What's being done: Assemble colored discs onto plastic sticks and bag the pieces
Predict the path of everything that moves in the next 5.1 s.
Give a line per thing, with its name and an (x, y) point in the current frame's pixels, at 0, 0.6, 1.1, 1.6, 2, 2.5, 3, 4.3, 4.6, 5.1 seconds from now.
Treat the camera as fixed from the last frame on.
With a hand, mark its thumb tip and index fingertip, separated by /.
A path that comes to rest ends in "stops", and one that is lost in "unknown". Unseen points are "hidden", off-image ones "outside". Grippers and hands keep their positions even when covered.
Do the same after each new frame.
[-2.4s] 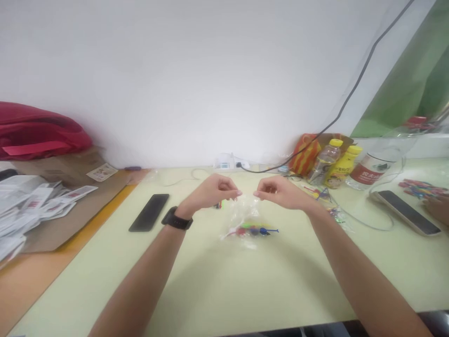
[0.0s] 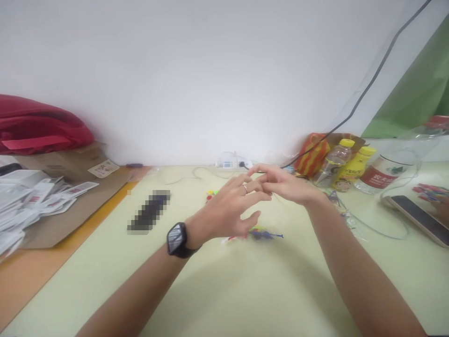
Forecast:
clear plastic bag: (270, 201) (270, 185) (267, 188) (257, 185) (254, 195) (249, 231) (237, 216) (240, 186) (231, 183) (233, 186)
yellow stick with disc: (260, 229) (260, 229) (260, 229) (260, 229) (260, 229) (260, 229) (260, 229) (260, 229) (260, 229) (260, 220)
left hand: (258, 210)/(273, 205) (251, 192)/(252, 196) (245, 185)/(248, 177) (241, 183)/(244, 187) (238, 191)/(238, 197) (236, 198)/(236, 208) (237, 197)/(233, 200) (232, 206)/(239, 186) (221, 202)/(224, 183) (223, 208)/(225, 188)
right hand: (259, 189)/(247, 179) (277, 158)/(245, 170) (273, 191)/(241, 179) (271, 191)/(247, 186) (277, 181)/(256, 179) (261, 175)/(249, 173) (258, 188)/(255, 190) (258, 181)/(260, 183) (266, 211)/(266, 208) (271, 222)/(272, 221)

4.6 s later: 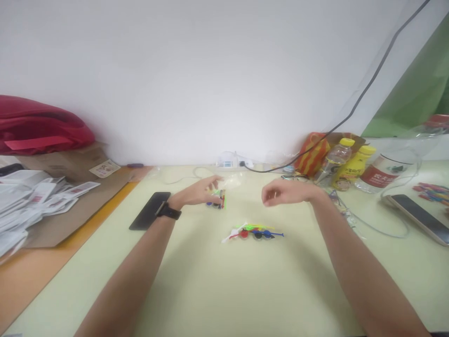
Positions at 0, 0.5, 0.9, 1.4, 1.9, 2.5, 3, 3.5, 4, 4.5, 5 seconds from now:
clear plastic bag: (232, 183) (234, 185) (237, 192) (244, 192) (245, 196) (237, 196) (240, 196) (241, 197) (243, 202) (236, 190) (227, 174)
yellow stick with disc: (261, 228) (260, 219) (267, 179) (253, 184) (238, 197) (225, 199) (226, 201) (228, 202) (231, 206) (226, 198) (220, 189)
green stick with disc: (250, 227) (250, 227) (250, 227) (250, 227) (250, 227) (251, 223) (265, 180) (259, 177) (241, 199) (235, 189) (221, 180)
left hand: (222, 202)/(225, 183) (224, 207)/(226, 187) (228, 213)/(230, 193) (239, 212)/(241, 198) (240, 203)/(248, 195) (231, 186)/(242, 191) (232, 188)/(242, 194) (233, 189)/(244, 195) (237, 190)/(246, 199) (230, 176)/(237, 193) (223, 169)/(225, 184)
right hand: (266, 210)/(267, 207) (271, 221)/(272, 220) (274, 181)/(274, 184) (261, 182)/(261, 184) (262, 179)/(264, 180) (264, 225)/(264, 224) (276, 179)/(275, 179) (270, 174)/(267, 174) (258, 182)/(255, 184) (266, 226)/(263, 223) (245, 230)/(242, 231)

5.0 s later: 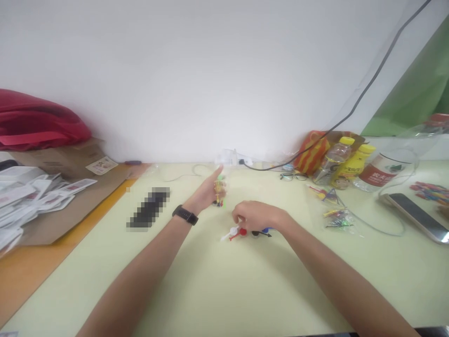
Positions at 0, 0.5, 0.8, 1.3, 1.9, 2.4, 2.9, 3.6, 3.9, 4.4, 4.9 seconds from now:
clear plastic bag: (226, 172) (229, 178) (235, 184) (245, 192) (245, 196) (226, 172) (227, 181) (239, 191) (243, 196) (238, 196) (228, 176)
green stick with disc: (220, 178) (225, 174) (226, 175) (235, 186) (241, 186) (219, 177) (217, 177) (229, 187) (234, 192) (230, 188) hidden
white stick with disc: (234, 231) (238, 225) (243, 212) (264, 162) (252, 176) (227, 178) hidden hidden hidden hidden hidden
red stick with disc: (243, 232) (243, 232) (243, 232) (243, 232) (243, 232) (243, 232) (244, 232) (253, 167) (257, 177) (241, 198) (229, 186)
left hand: (223, 167)/(224, 182) (232, 181)/(232, 183) (231, 178)/(231, 182) (241, 191)/(242, 191) (248, 191)/(248, 190) (223, 166)/(228, 169) (233, 181)/(231, 177) (241, 192)/(243, 189) (248, 200)/(250, 193) (243, 189)/(245, 183) (232, 178)/(232, 174)
right hand: (244, 228)/(240, 229) (248, 218)/(245, 222) (252, 207)/(248, 209) (273, 155)/(274, 154) (262, 168)/(260, 170) (255, 213)/(246, 216) (251, 226)/(246, 229) (265, 166)/(258, 165) (264, 171)/(261, 171) (263, 165)/(262, 167) (254, 234)/(246, 228)

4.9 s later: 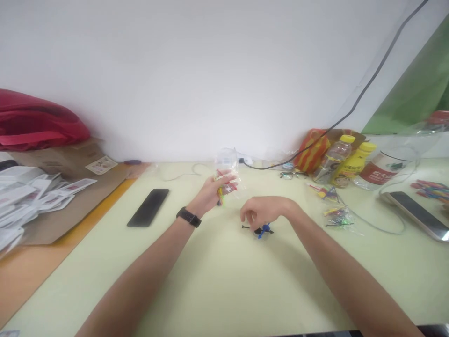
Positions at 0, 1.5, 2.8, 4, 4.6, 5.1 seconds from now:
clear plastic bag: (227, 175) (243, 202) (245, 205) (250, 205) (248, 221) (247, 232)
yellow stick with disc: hidden hidden hidden hidden (237, 224) (237, 238)
green stick with disc: hidden hidden (236, 200) (241, 206) (239, 222) (237, 230)
red stick with disc: (229, 184) (247, 207) hidden (253, 207) (251, 227) (252, 240)
black stick with disc: (257, 230) (245, 201) (246, 203) hidden hidden (247, 233)
blue stick with disc: (265, 227) (265, 227) (257, 176) (259, 203) (258, 224) (259, 234)
left hand: (232, 177)/(231, 173) (253, 201)/(251, 195) (253, 211)/(253, 196) (260, 213)/(256, 197) (253, 225)/(252, 215) (244, 215)/(249, 222)
right hand: (254, 232)/(246, 227) (257, 172)/(256, 174) (269, 173)/(264, 173) (266, 167)/(266, 169) (260, 212)/(254, 204) (256, 215)/(257, 215)

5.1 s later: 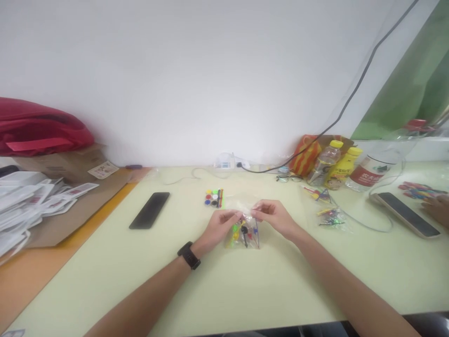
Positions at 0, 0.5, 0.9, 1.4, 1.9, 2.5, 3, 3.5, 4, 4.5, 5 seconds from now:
clear plastic bag: (244, 230) (247, 241) (247, 238) (243, 236) (246, 237) (248, 234) (245, 232) (245, 228) (247, 229) (243, 238) (246, 235)
yellow stick with disc: (236, 236) (237, 250) (238, 246) (233, 242) (238, 245) (241, 241) (236, 238) (237, 234) (238, 236) (234, 241) (236, 239)
green stick with disc: (236, 228) (236, 242) (238, 238) (233, 234) (238, 237) (241, 234) (237, 231) (237, 228) (238, 229) stops
red stick with disc: (249, 236) (253, 251) (254, 248) (251, 244) (255, 246) (255, 242) (252, 239) (252, 236) (253, 234) (250, 243) (251, 240)
black stick with disc: (244, 230) (246, 244) (247, 239) (242, 237) (247, 239) (249, 236) (245, 234) (245, 231) (246, 229) (243, 235) (245, 234)
blue stick with disc: (255, 231) (259, 246) (259, 240) (254, 239) (259, 241) (261, 237) (257, 234) (256, 231) (257, 228) (254, 237) (258, 236)
left hand: (242, 214)/(247, 221) (238, 214)/(238, 212) (236, 214)/(238, 212) (237, 213)/(235, 207) (236, 211)/(237, 211) (240, 216)/(239, 212) (235, 212)/(236, 208) (235, 213)/(235, 204) (237, 215)/(235, 213) (243, 218)/(244, 220) (239, 215)/(238, 218)
right hand: (252, 214)/(254, 214) (249, 217)/(247, 215) (255, 214)/(251, 212) (250, 213)/(252, 208) (254, 215)/(253, 211) (256, 210)/(256, 210) (256, 212)/(253, 209) (254, 211)/(252, 205) (258, 210)/(256, 212) (247, 218)/(247, 221) (255, 217)/(255, 219)

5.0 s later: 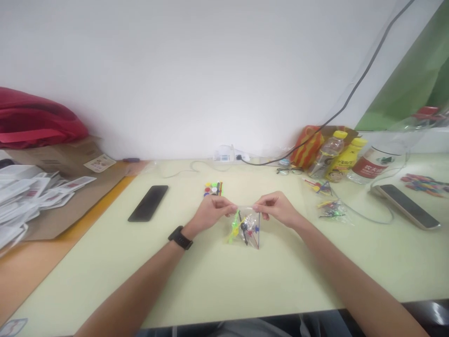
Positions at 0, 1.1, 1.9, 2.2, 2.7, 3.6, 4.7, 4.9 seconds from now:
clear plastic bag: (244, 227) (265, 204) (287, 193) (307, 193) (302, 192) stops
yellow stick with disc: (235, 232) (258, 205) hidden hidden hidden hidden hidden hidden
green stick with disc: (236, 225) (257, 201) hidden hidden hidden hidden hidden hidden
red stick with disc: (250, 233) (269, 210) hidden hidden hidden hidden hidden hidden
black stick with disc: (243, 227) (264, 203) hidden hidden hidden hidden hidden hidden
blue stick with disc: (257, 228) (275, 207) hidden hidden hidden hidden hidden hidden
bunch of colored discs: (210, 189) (210, 189) (210, 189) (211, 191) (218, 194) (219, 200) stops
bunch of colored plastic sticks: (220, 188) (220, 188) (220, 188) (219, 189) (225, 192) (242, 207) (253, 208) (253, 208)
green disc: (214, 184) (214, 184) (214, 184) (217, 186) (221, 187) hidden (245, 225) (251, 229)
yellow plastic stick: hidden hidden (221, 191) (221, 189) (228, 189) hidden (260, 195) (259, 195)
left hand: (237, 208)/(236, 211) (235, 206)/(235, 208) (235, 213)/(236, 216) (219, 196)/(221, 191) (223, 202)/(224, 192) (238, 216)/(246, 200) (245, 226)/(254, 222) (253, 234)/(255, 233)
right hand: (254, 210)/(254, 212) (272, 189)/(271, 192) (265, 201)/(266, 201) (277, 197)/(278, 194) (257, 209)/(250, 199) (256, 208)/(250, 209) (264, 198)/(261, 198) (266, 196)/(262, 194)

